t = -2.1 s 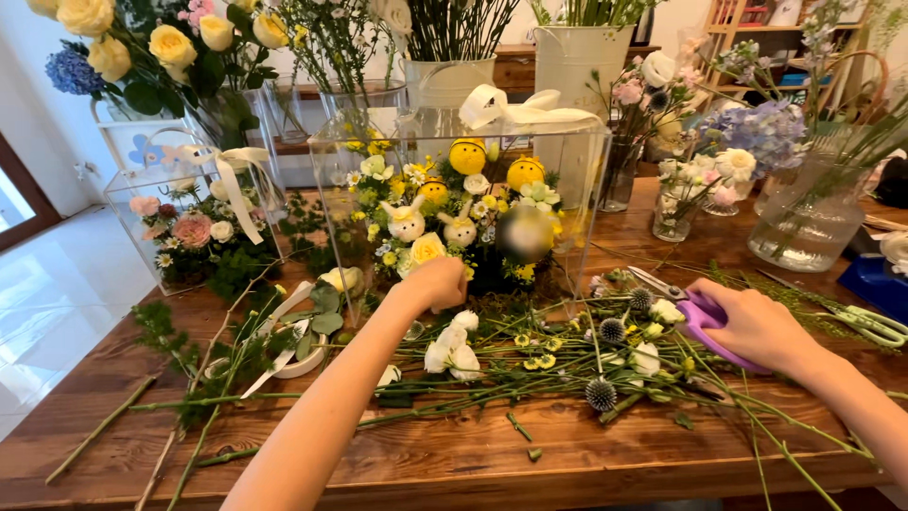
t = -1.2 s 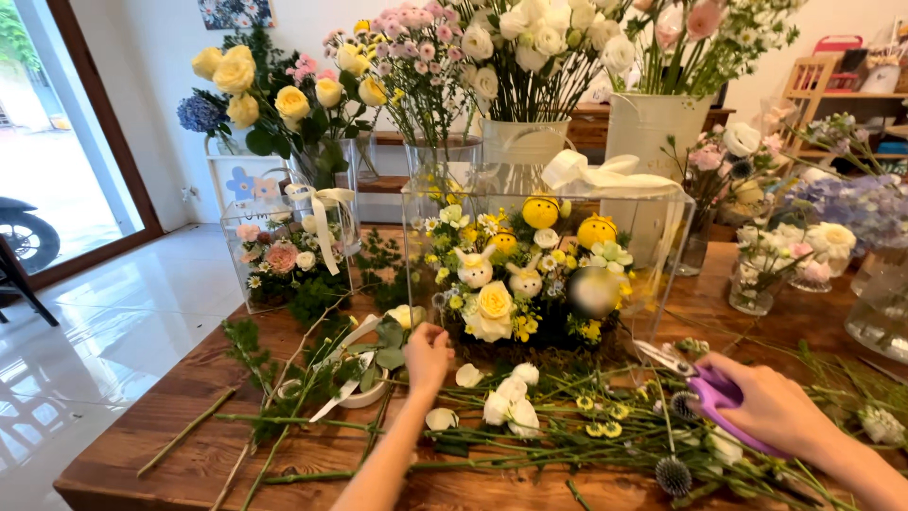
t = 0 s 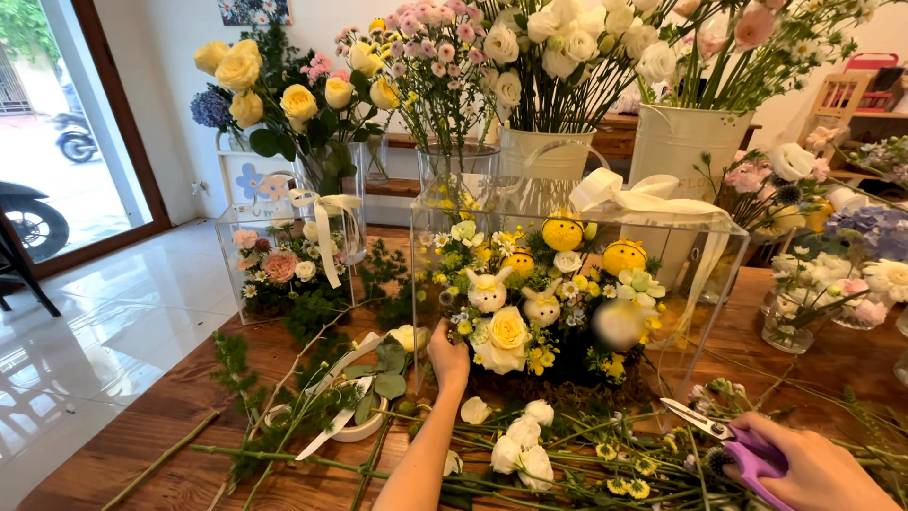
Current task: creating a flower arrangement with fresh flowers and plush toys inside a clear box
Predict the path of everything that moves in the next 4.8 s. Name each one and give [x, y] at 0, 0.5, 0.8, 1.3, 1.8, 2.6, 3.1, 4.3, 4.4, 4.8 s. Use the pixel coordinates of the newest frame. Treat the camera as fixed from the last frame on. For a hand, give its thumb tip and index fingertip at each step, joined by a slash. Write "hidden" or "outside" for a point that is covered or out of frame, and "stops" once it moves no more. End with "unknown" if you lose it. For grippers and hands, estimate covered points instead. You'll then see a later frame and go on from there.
purple-handled scissors: [746, 451] [752, 452] [748, 453] [751, 452] [761, 456] [716, 490] [690, 509] outside stops
small globe thistle: [445, 299] [446, 307] [446, 306] [448, 312] [444, 311] [428, 314] [463, 326] [462, 333] stops
left hand: [456, 346]/[460, 328] [454, 345]/[461, 337] [454, 344]/[460, 337] [461, 351]/[446, 329] [459, 349]/[446, 329] [450, 341]/[455, 343] [463, 350]/[468, 354] [467, 349]/[472, 352] [465, 348]/[469, 357] [466, 348]/[467, 360]
right hand: [730, 463]/[734, 444] [734, 468]/[743, 452] [727, 469]/[735, 447] [729, 471]/[737, 445] [738, 475]/[749, 448] [702, 493]/[696, 483] outside/[677, 500] outside outside outside

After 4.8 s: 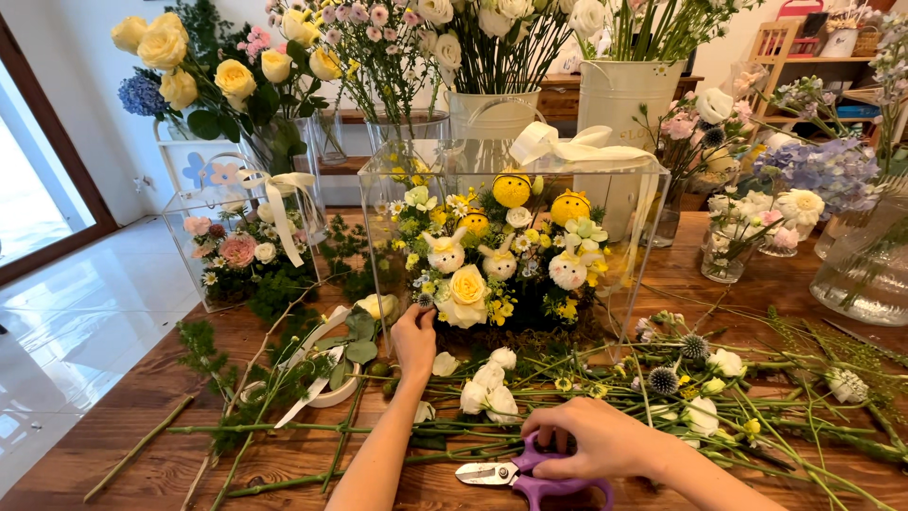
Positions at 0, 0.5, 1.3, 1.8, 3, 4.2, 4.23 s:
small globe thistle: [424, 301] [429, 300] [428, 296] [436, 298] [423, 292] [419, 287] [411, 287]
right hand: [535, 474]/[526, 443] [533, 466]/[528, 442] [535, 461]/[527, 443] [543, 461]/[534, 441] [565, 447]/[555, 437] [566, 427]/[558, 418] [565, 426]/[557, 418]

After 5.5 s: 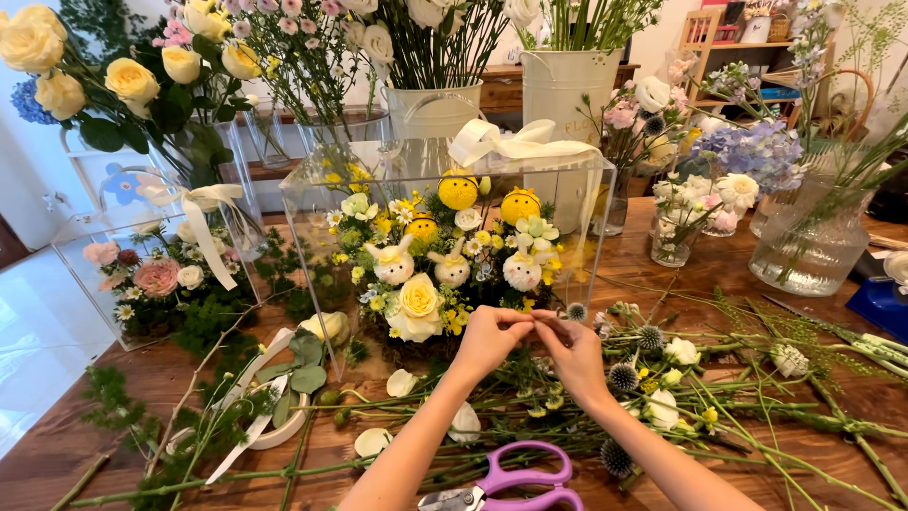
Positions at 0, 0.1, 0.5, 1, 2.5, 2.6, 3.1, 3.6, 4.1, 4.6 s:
small globe thistle: [576, 311] [592, 328] [567, 287] [536, 289] [535, 298] stops
left hand: [529, 325]/[535, 320] [519, 327]/[525, 324] [477, 364]/[484, 369] [483, 366]/[486, 369] [485, 365]/[485, 370] [485, 366]/[485, 371] [485, 366]/[485, 368] [484, 354]/[490, 353] [474, 369]/[480, 368] [461, 363]/[470, 367]
right hand: [536, 324]/[529, 316] [551, 318]/[541, 312] [547, 309]/[539, 311] [530, 306]/[525, 304] [543, 323]/[541, 325] [544, 324]/[542, 326] [539, 318]/[530, 315] [589, 374]/[573, 371] [571, 410]/[563, 413] outside/[510, 480]

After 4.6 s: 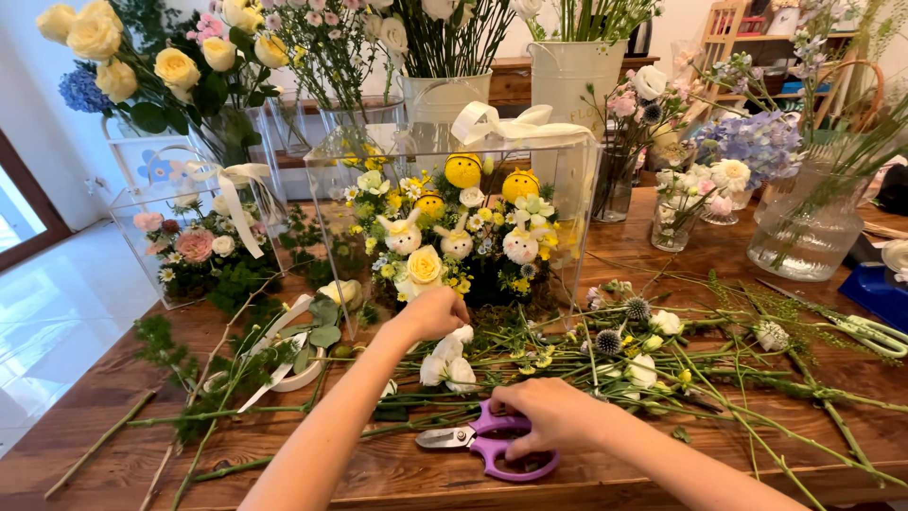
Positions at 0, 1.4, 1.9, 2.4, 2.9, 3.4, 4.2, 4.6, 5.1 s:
purple-handled scissors: [487, 439] [550, 381] [568, 384] [577, 394] [567, 392] [565, 386] [564, 397] stops
single white lisianthus bloom: [460, 375] [466, 320] [480, 351] [468, 303] [358, 270] [360, 266] [364, 256] [364, 254] [353, 268]
left hand: [461, 322]/[469, 326] [461, 314]/[455, 316] [458, 344]/[461, 340] [447, 311]/[446, 314] [363, 287]/[372, 289] [367, 282]/[373, 284] [370, 293]/[377, 291] [370, 293]/[378, 294] [364, 295]/[368, 302]
right hand: [506, 457]/[498, 416] [554, 398]/[537, 378] [570, 400]/[556, 373] [573, 402]/[567, 383] [556, 400]/[559, 392] [554, 401]/[553, 390] [543, 398]/[564, 394] [555, 402]/[561, 392] [558, 399]/[558, 387]

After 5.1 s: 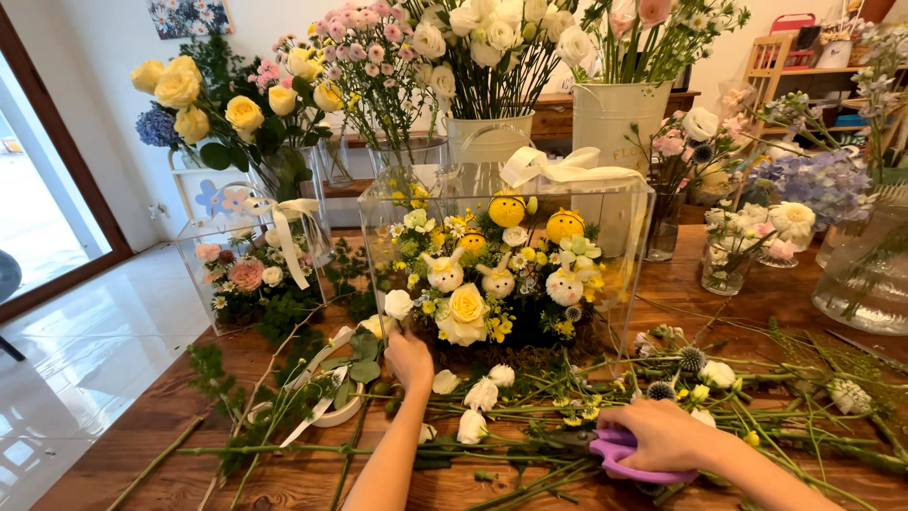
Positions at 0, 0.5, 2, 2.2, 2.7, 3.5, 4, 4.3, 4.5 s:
purple-handled scissors: [613, 450] [579, 427] [548, 440] [619, 437] [855, 446] [771, 472] [810, 428] [806, 398] [809, 383]
single white lisianthus bloom: [397, 304] [445, 310] [500, 347] [570, 331] [829, 340] [840, 398] stops
large globe thistle: hidden [646, 484] [646, 484] [646, 484] [646, 484] [653, 501] [651, 458] [635, 418] [631, 433]
left hand: [406, 331]/[410, 339] [467, 336]/[476, 341] [497, 383]/[500, 376] [560, 372]/[558, 363] [619, 426]/[625, 426] [660, 494]/[631, 452] [630, 436]/[619, 429] [624, 409]/[614, 409] [623, 427]/[623, 421]
right hand: [612, 457]/[611, 443] [554, 457]/[575, 414] [553, 465]/[553, 425] [609, 462]/[613, 421] [822, 458]/[828, 438] [763, 509]/[765, 458] [802, 437]/[798, 423] [801, 405]/[800, 386] [809, 395]/[805, 372]

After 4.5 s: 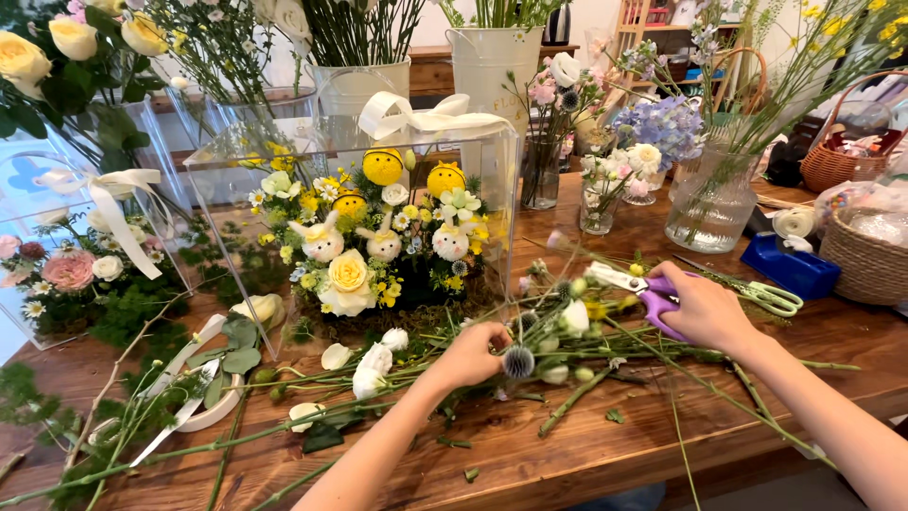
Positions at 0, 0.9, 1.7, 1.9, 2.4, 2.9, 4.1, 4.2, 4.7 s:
purple-handled scissors: [654, 294] [639, 335] [637, 356] [643, 351] [681, 326] [693, 316] [695, 260] [692, 264] [685, 265]
large globe thistle: [518, 362] [530, 401] [538, 343] [572, 301] [648, 190] [584, 286] hidden hidden hidden
small glass jar of white and pink flowers: [600, 202] [600, 202] [600, 202] [600, 202] [600, 202] [600, 202] [600, 202] [608, 205] [593, 224]
left hand: [511, 358]/[511, 352] [543, 362]/[533, 343] [531, 328]/[552, 310] [570, 291]/[582, 275] [629, 166]/[644, 163] [570, 261]/[577, 257] [609, 204]/[607, 197] [609, 206]/[603, 202] [593, 195]/[602, 199]
right hand: [653, 304]/[651, 285] [629, 357]/[622, 334] [649, 378]/[622, 353] [655, 372]/[629, 346] [677, 332]/[677, 327] [689, 334]/[689, 316] [691, 270]/[692, 259] [687, 273]/[691, 261] [677, 277]/[684, 264]

